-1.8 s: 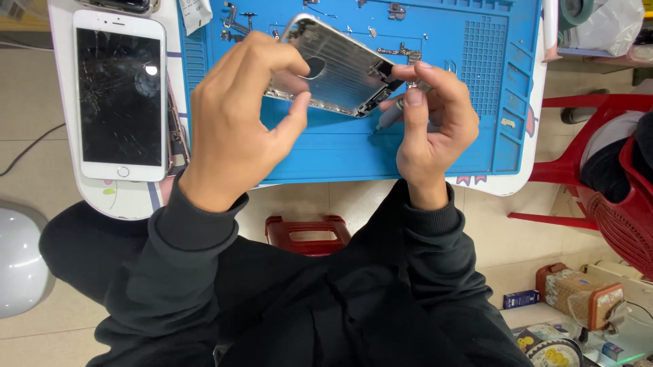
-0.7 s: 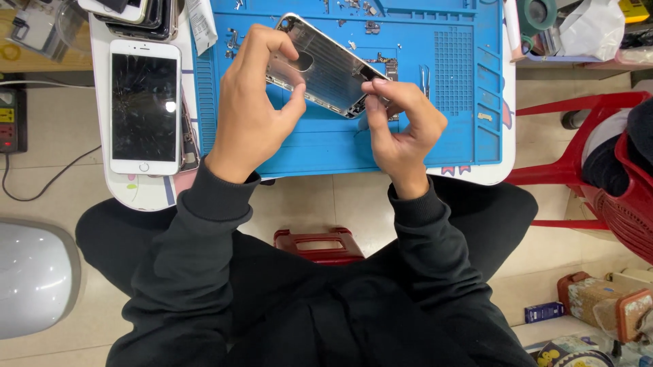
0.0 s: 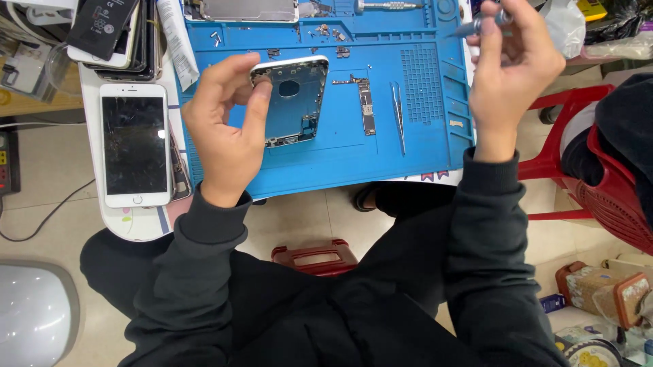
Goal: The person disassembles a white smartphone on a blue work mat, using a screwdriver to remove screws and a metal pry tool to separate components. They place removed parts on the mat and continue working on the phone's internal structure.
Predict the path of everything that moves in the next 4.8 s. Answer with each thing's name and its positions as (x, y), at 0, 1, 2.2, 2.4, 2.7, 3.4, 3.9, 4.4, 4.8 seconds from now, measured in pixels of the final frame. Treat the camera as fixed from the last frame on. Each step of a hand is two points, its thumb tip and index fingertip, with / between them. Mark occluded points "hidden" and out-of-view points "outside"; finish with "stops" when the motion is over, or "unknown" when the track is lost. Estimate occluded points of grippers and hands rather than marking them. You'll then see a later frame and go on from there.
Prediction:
silver phone back housing: (290, 100) (291, 118) (299, 125) stops
silver precision screwdriver: (480, 25) hidden (401, 21) stops
left hand: (265, 82)/(255, 62) (329, 103)/(329, 85) (318, 144)/(316, 127) (270, 233)/(273, 229) (258, 288)/(243, 268) (257, 308)/(259, 272) (255, 308)/(263, 278) (261, 315)/(278, 289) (270, 311)/(288, 287)
right hand: (491, 16)/outside (390, 16)/(373, 9) (406, 276)/(397, 251) (418, 281)/(401, 250) (420, 276)/(404, 252) (417, 280)/(398, 256) (407, 261)/(390, 258) (404, 280)/(387, 269) (405, 302)/(386, 286)

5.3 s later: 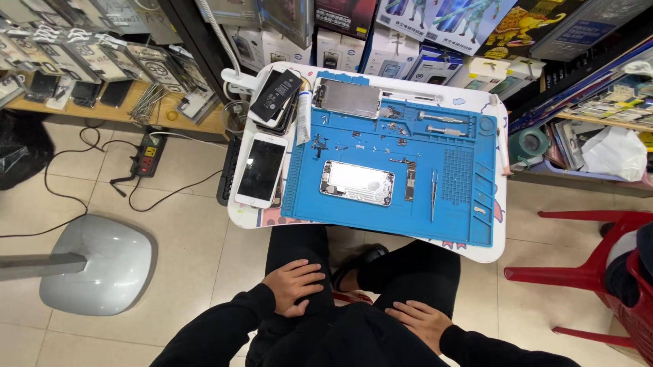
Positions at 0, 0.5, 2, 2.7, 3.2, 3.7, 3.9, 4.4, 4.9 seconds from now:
left hand: (306, 302)/(323, 287) (301, 303)/(321, 287) (285, 309)/(303, 289) (284, 309)/(304, 290) (296, 303)/(309, 278) (292, 282)/(298, 264) (267, 270)/(268, 252) (278, 237)/(266, 261) (420, 304)/(404, 306)
right hand: (403, 327)/(388, 310) (391, 326)/(377, 304) (399, 327)/(384, 307) (401, 329)/(386, 309) (415, 311)/(393, 292) (398, 290)/(403, 277) (420, 277)/(420, 272) (414, 270)/(427, 290) (547, 282)/(526, 294)

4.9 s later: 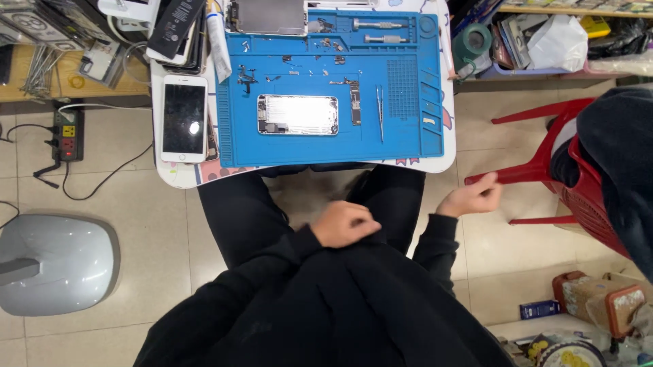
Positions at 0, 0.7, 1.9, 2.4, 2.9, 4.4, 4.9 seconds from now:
left hand: (380, 222)/(366, 228) (490, 340)/(447, 320) unknown
right hand: (497, 177)/(480, 192) (540, 117)/(533, 125) (231, 327)/(259, 301) (129, 258)/(132, 258) (195, 298)/(179, 308) (372, 54)/(363, 69) unknown

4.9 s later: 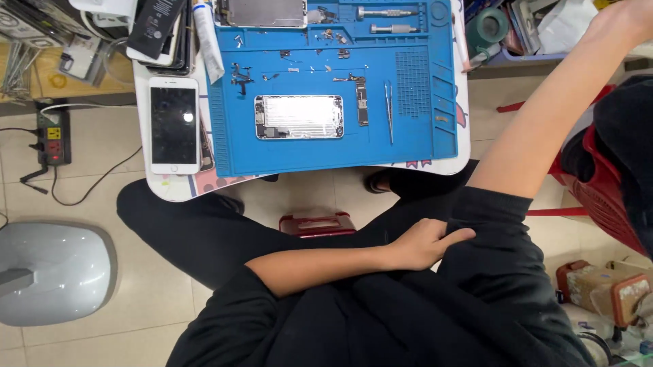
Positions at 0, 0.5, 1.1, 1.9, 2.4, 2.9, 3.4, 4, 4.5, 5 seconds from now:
metal tweezers: (389, 112) (389, 112) (393, 101) (287, 32) (308, 60) (333, 88) (331, 92) (329, 92) (329, 111) (326, 119)
left hand: (467, 231)/(442, 257) (446, 275)/(422, 286) (311, 141)/(303, 125) (307, 137)/(301, 121) (294, 103)/(291, 95) (308, 101)/(311, 94) (305, 97)/(310, 95) (307, 109)/(307, 90) (292, 135)/(291, 102) (291, 133)/(290, 104)

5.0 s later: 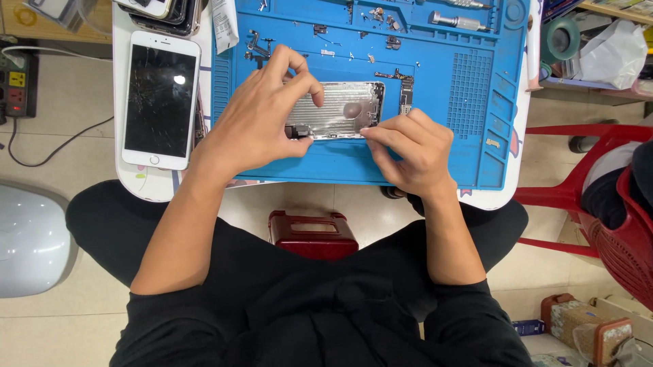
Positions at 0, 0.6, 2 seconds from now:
silver phone back housing: (333, 110) (333, 108) (345, 102)
left hand: (307, 140)/(313, 104) (307, 137)/(314, 109) (314, 92)/(340, 82)

